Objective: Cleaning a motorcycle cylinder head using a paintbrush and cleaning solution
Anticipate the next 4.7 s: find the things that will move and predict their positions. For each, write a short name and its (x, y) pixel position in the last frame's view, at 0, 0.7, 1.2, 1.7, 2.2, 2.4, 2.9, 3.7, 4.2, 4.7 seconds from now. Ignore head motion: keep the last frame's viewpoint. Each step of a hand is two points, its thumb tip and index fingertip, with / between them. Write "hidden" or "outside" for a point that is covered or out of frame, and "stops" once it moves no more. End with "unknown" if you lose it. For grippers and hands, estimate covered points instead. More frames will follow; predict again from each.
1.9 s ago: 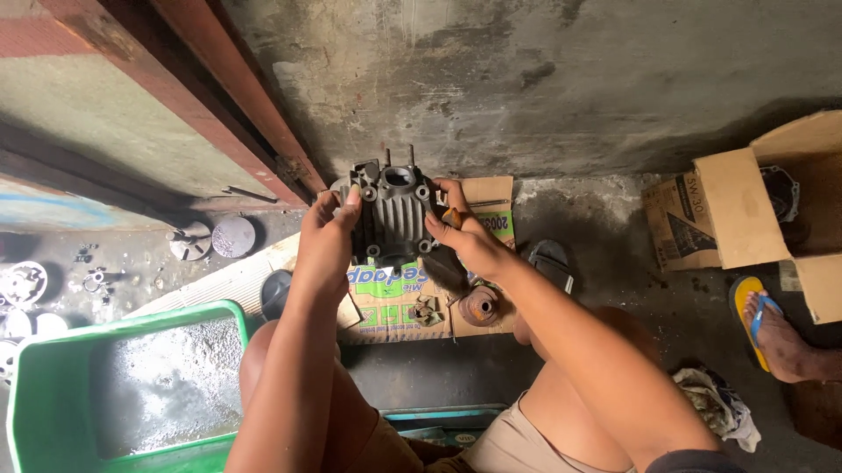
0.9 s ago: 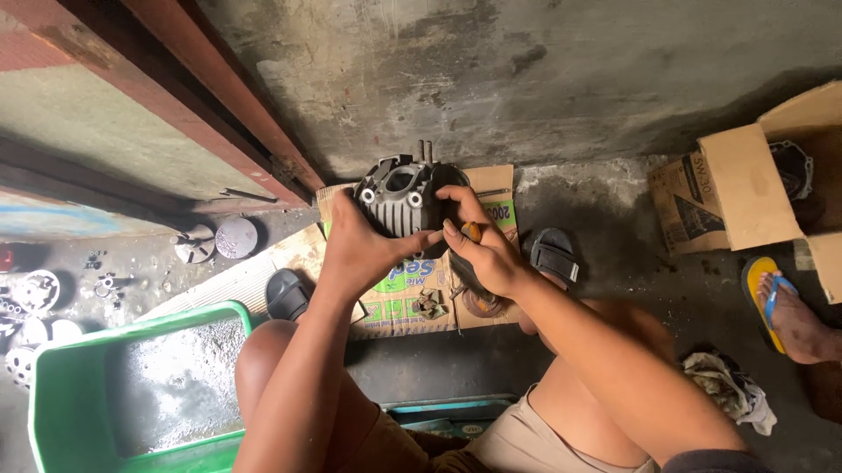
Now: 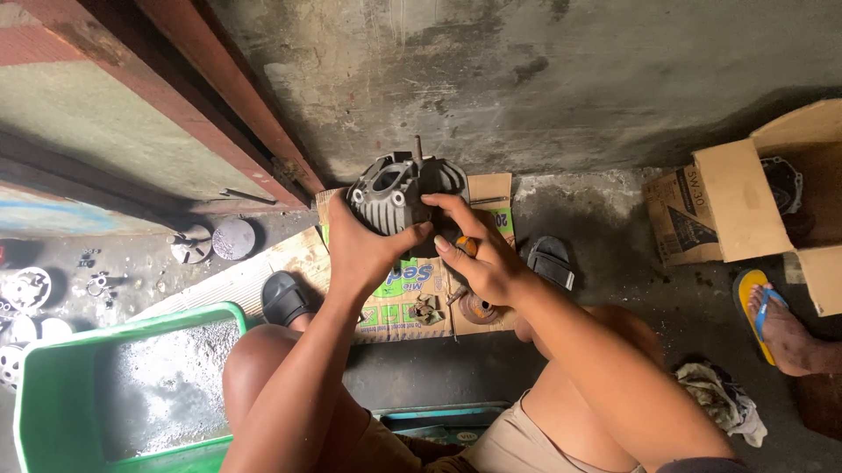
gray metal motorcycle cylinder head: (404, 201) (411, 201) (415, 208) (423, 214) (421, 214) (430, 217) (438, 241) (414, 211) (386, 205) (380, 202)
paintbrush with orange-tipped handle: (464, 265) (495, 241) (482, 256) (480, 246) (480, 238) (483, 231) (485, 233) (512, 230) (501, 216) (486, 224)
left hand: (435, 232)/(364, 191) (412, 221)/(363, 188) (418, 223)/(371, 183) (431, 203)/(379, 189) (411, 192)/(380, 190) (397, 201)/(386, 207) (447, 208)/(413, 214) (420, 188)/(389, 202) (396, 188)/(352, 192) (397, 196)/(345, 195)
right hand: (439, 240)/(420, 202) (497, 178)/(487, 207) (468, 194)/(476, 235) (463, 195)/(475, 245) (459, 192)/(478, 234) (456, 182)/(487, 219) (453, 205)/(445, 209) (612, 227)/(565, 208) (513, 209)/(515, 206) (490, 227)/(497, 222)

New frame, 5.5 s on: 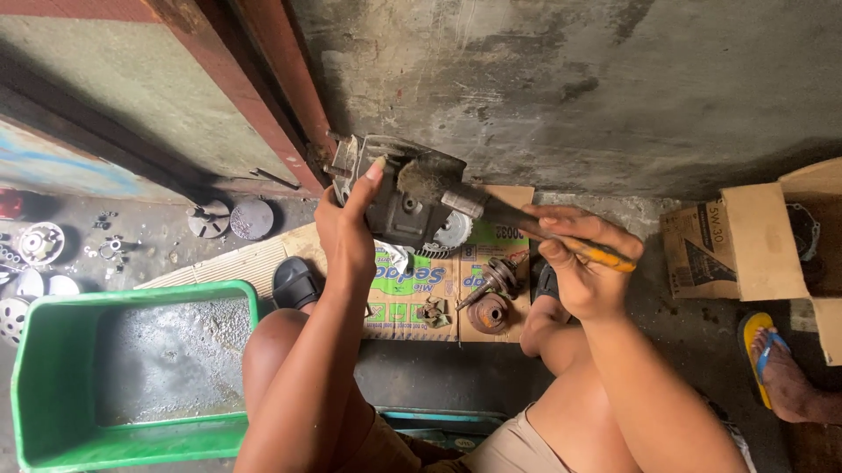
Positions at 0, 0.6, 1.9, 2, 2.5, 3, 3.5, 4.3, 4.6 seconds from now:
gray metal motorcycle cylinder head: (397, 193) (395, 193) (419, 200) (418, 200) (423, 202) (417, 190) (416, 189) (408, 185) (404, 180)
paintbrush with orange-tipped handle: (513, 218) (503, 230) (492, 217) (508, 209) (471, 224) (509, 219) (550, 196) (509, 222) (495, 252)
left hand: (381, 160)/(358, 179) (390, 175)/(359, 178) (430, 175)/(388, 192) (421, 172)/(383, 190) (420, 187)/(383, 193) (402, 163)/(396, 175) (387, 173)/(390, 169) (379, 167)/(394, 173) (374, 164)/(382, 169)
right hand: (535, 238)/(535, 230) (539, 251)/(538, 239) (510, 244)/(512, 239) (527, 239)/(532, 234) (488, 246)/(486, 248) (529, 257)/(532, 252) (562, 237)/(573, 232) (529, 249)/(527, 243) (529, 270)/(523, 260)

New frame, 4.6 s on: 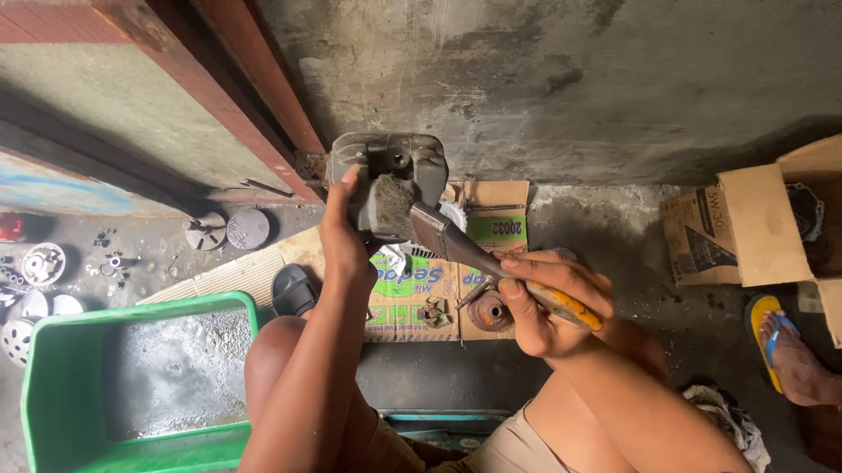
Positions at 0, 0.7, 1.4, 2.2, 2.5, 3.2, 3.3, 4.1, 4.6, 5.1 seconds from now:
gray metal motorcycle cylinder head: (389, 187) (402, 197) (414, 199) (408, 197) (403, 196) (402, 195) (398, 192) (397, 190) (416, 221) (431, 227)
paintbrush with orange-tipped handle: (479, 256) (500, 229) (460, 230) (507, 190) (473, 217) (519, 201) (530, 196) (499, 229) (506, 243) (509, 249)
left hand: (356, 173)/(368, 176) (375, 180)/(374, 184) (386, 181)/(387, 191) (377, 183)/(386, 182) (376, 183)/(380, 181) (376, 174)/(381, 172) (367, 176)/(381, 175) (341, 174)/(393, 179) (354, 186)/(395, 193) (376, 189)/(418, 194)
right hand: (513, 273)/(508, 263) (519, 248)/(522, 243) (476, 252)/(474, 252) (511, 243)/(518, 235) (487, 249)/(492, 245) (525, 225)/(530, 224) (541, 207)/(542, 209) (457, 236)/(477, 187) (451, 279)/(468, 180) (456, 288)/(465, 204)

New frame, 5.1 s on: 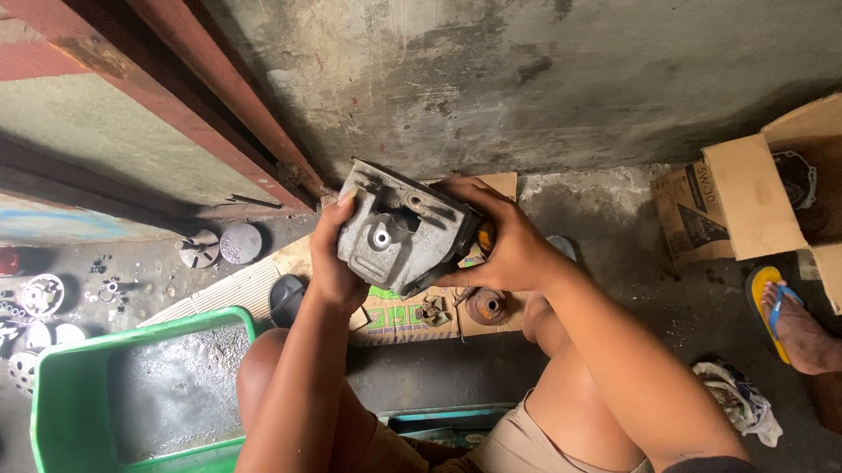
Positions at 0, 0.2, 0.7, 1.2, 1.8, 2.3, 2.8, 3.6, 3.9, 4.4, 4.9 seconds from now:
gray metal motorcycle cylinder head: (405, 227) (408, 226) (413, 223) (408, 215) (405, 216) (406, 217) (408, 215) (438, 206) (440, 211) (431, 220) (415, 215)
paintbrush with orange-tipped handle: (483, 243) (484, 242) (484, 249) (481, 273) (470, 273) (470, 274) (473, 271) (499, 257) (504, 264) (507, 264) (555, 202)
left hand: (347, 193)/(392, 195) (347, 193)/(391, 195) (334, 178)/(406, 186) (344, 175)/(388, 167) (371, 184)/(372, 195) (373, 187)/(372, 197) (381, 188)/(372, 196) (430, 266)/(408, 171) (437, 273)/(415, 184) (440, 274)/(390, 189) (434, 263)/(373, 188)
right hand: (433, 287)/(435, 201) (437, 282)/(439, 199) (435, 265)/(446, 213) (452, 239)/(464, 237) (418, 231)/(435, 229) (418, 233)/(439, 234) (426, 225)/(442, 231) (438, 211)/(460, 218) (443, 208)/(466, 222) (441, 219)/(450, 217) (628, 163)/(589, 166)

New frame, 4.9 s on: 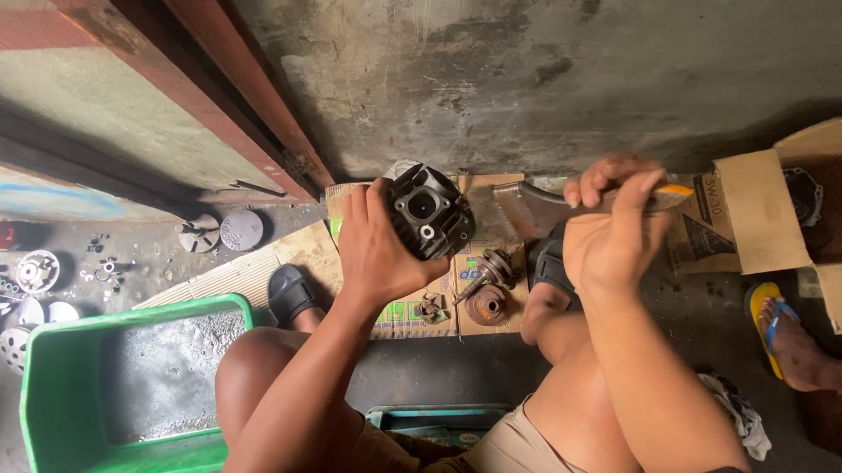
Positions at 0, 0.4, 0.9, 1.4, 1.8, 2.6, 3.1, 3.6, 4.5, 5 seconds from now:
gray metal motorcycle cylinder head: (426, 212) (416, 209) (406, 207) (410, 215) (392, 216) (382, 203) (373, 198) (373, 190) (376, 181) (379, 183)
paintbrush with orange-tipped handle: (572, 208) (534, 214) (528, 218) (543, 198) (536, 203) (494, 242) (484, 249) (490, 243) (411, 290) (484, 228)
left hand: (442, 262)/(385, 182) (450, 255)/(378, 182) (437, 245)/(364, 182) (430, 245)/(360, 186) (421, 231)/(350, 190) (394, 197)/(332, 188) (372, 187)/(320, 195) (347, 169)/(357, 169) stops
right hand: (652, 172)/(610, 173) (532, 195)/(524, 193) (514, 204)/(512, 211) (540, 179)/(530, 183) (532, 184)/(527, 197) (494, 223)/(494, 243) (487, 226)/(488, 252) (494, 236)/(493, 244) (409, 297)/(401, 293) (479, 226)/(475, 220)

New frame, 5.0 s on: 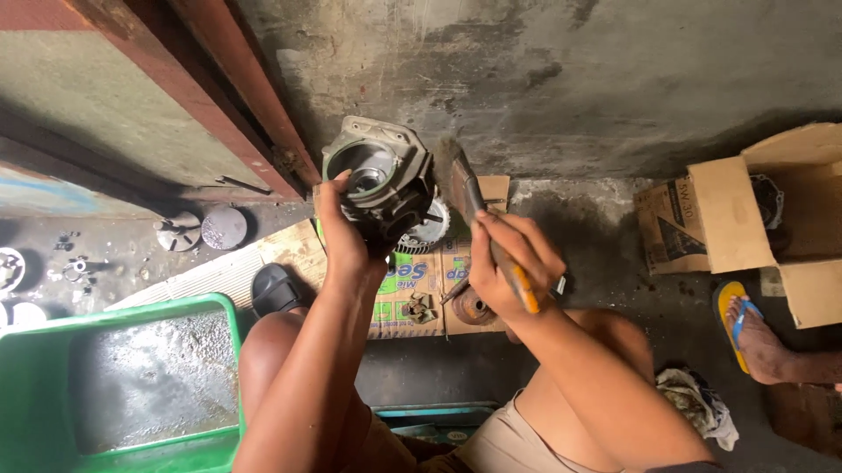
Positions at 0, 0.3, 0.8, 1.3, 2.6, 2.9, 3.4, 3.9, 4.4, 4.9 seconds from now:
gray metal motorcycle cylinder head: (378, 179) (375, 178) (383, 177) (372, 169) (385, 170) (383, 171) (370, 167) (394, 183) (410, 192) (400, 199)
paintbrush with orange-tipped handle: (484, 223) (418, 277) (506, 212) (530, 208) (488, 210) (501, 207) (548, 186) (527, 208) (546, 191) (550, 189)
left hand: (351, 167)/(355, 164) (356, 175)/(360, 168) (350, 174)/(366, 173) (332, 168)/(352, 168) (349, 172)/(370, 175) (347, 172)/(363, 175) (333, 166)/(355, 168) (379, 164)/(380, 183) (393, 184)/(371, 190) (352, 190)/(372, 193)
right hand: (479, 221)/(476, 215) (415, 283)/(405, 279) (505, 221)/(503, 211) (543, 204)/(530, 214) (481, 210)/(483, 215) (492, 195)/(488, 204) (559, 168)/(553, 178) (527, 196)/(525, 211) (553, 184)/(550, 181) (553, 170)/(547, 181)

